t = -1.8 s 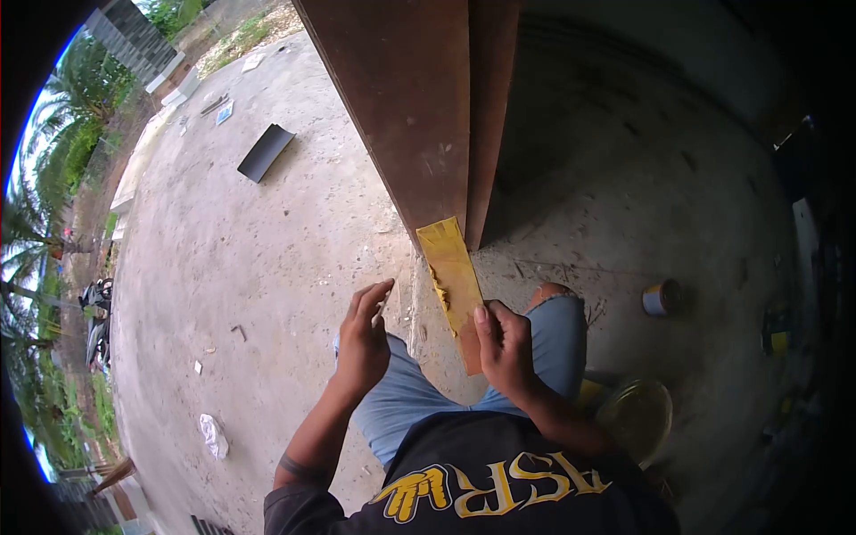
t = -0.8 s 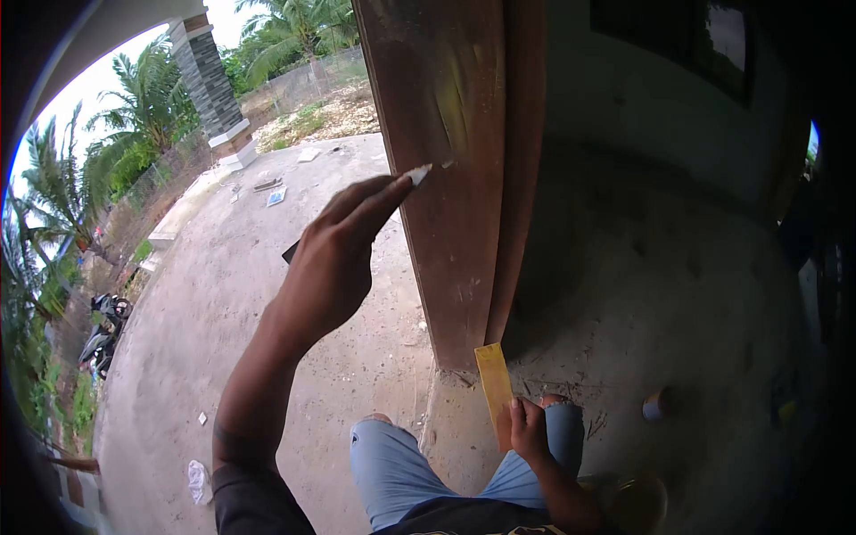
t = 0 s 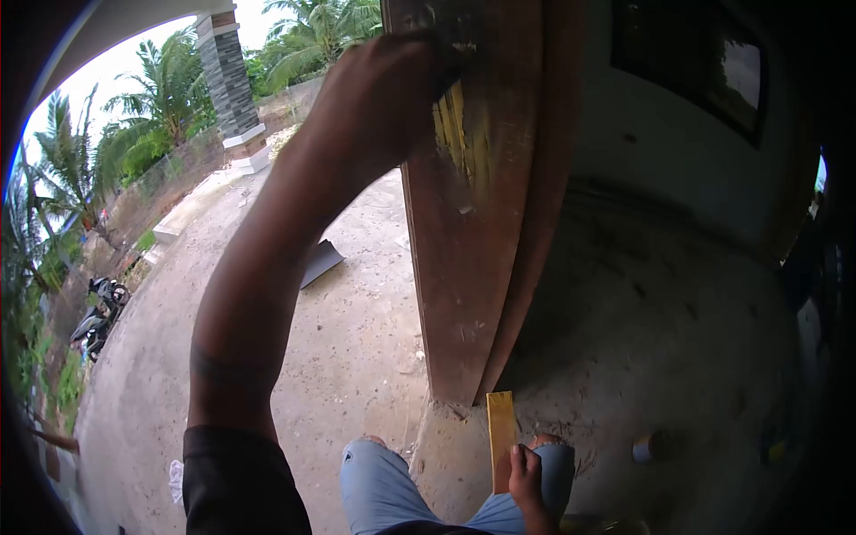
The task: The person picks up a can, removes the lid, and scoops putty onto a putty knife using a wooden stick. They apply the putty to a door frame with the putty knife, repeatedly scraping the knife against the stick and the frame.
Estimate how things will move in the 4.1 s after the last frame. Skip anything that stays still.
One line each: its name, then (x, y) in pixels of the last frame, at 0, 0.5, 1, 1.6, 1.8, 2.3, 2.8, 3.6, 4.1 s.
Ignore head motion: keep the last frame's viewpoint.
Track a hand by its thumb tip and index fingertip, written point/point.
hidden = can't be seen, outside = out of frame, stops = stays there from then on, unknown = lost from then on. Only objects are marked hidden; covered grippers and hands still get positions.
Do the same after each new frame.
flat wooden stick with yellow putty: (502, 440) (501, 437) (507, 435) (503, 432) (508, 434) (515, 415) (512, 443) (518, 440) (520, 439)
flat metal putty knife: (448, 60) (366, 49) (362, 34) (359, 16) (370, 117) (426, 50) (369, 57) hidden hidden
left hand: (413, 97)/(464, 75) (386, 104)/(431, 57) outside (393, 57)/(435, 23) (389, 116)/(437, 85) (394, 78)/(444, 61) (372, 102)/(420, 70) (459, 89)/(482, 75) (473, 96)/(518, 76)
right hand: (516, 446)/(514, 463) (516, 443)/(516, 461) (519, 444)/(515, 459) (518, 439)/(513, 456) (523, 442)/(519, 459) (524, 424)/(520, 428) (528, 450)/(524, 467) (535, 446)/(530, 464) (536, 445)/(534, 464)

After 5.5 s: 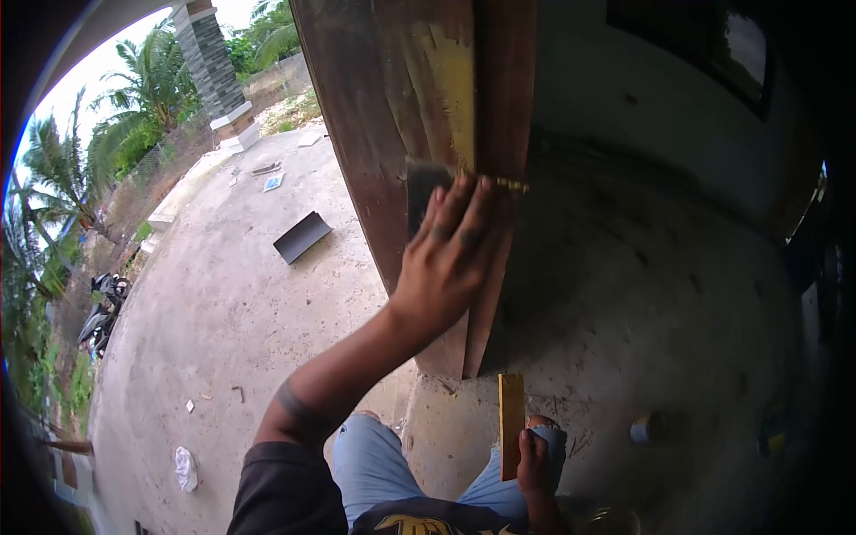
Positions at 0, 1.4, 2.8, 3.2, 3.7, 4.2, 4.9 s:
flat wooden stick with yellow putty: (511, 424) (501, 422) (476, 428) (482, 436) (484, 423) (456, 413) (416, 417)
flat metal putty knife: (448, 195) (365, 97) (344, 79) (356, 203) (415, 277) (401, 387) (365, 399)
left hand: (476, 245)/(501, 207) (363, 146)/(404, 112) (350, 121)/(377, 104) (363, 241)/(404, 211) (432, 315)/(450, 279) (394, 417)/(393, 394) (346, 424)/(361, 402)
right hand: (527, 433)/(520, 443) (516, 432)/(510, 440) (492, 437)/(491, 455) (498, 444)/(494, 460) (498, 436)/(493, 447) (466, 429)/(453, 435) (432, 430)/(437, 446)

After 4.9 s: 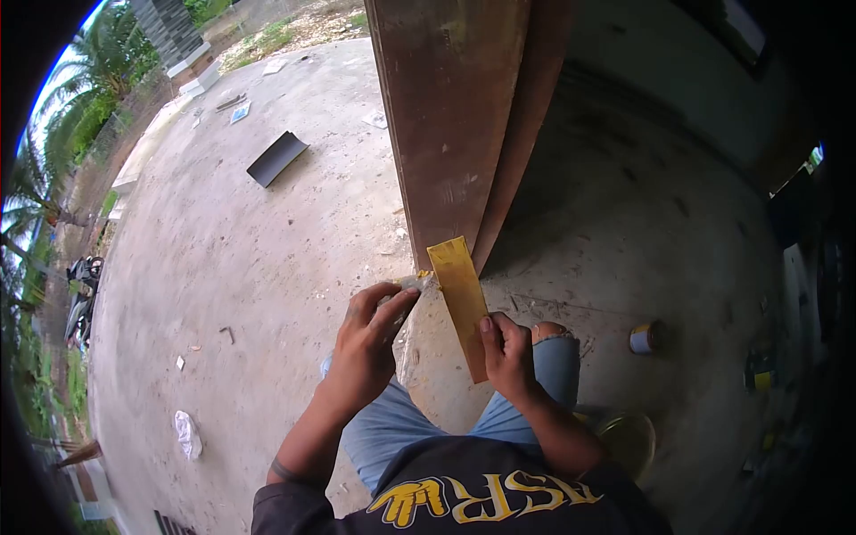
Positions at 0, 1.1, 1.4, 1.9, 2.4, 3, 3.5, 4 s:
flat wooden stick with yellow putty: (463, 306) (461, 324) (465, 312) (434, 357) (444, 334) (425, 345) (422, 345) (454, 325)
flat metal putty knife: (409, 286) (388, 360) (435, 347) (363, 307) (414, 345) (392, 348) (389, 361) (437, 391)
left hand: (385, 324)/(408, 288) (388, 353)/(378, 350) (420, 376)/(442, 344) (359, 313)/(362, 293) (426, 375)/(440, 344) (376, 337)/(379, 343) (379, 362)/(375, 356) (426, 378)/(422, 379)
right hand: (485, 318)/(488, 339) (478, 327)/(480, 351) (480, 315)/(472, 337) (455, 352)/(462, 373) (460, 338)/(465, 351) (440, 357)/(451, 362) (441, 355)/(451, 362) (451, 353)/(439, 356)

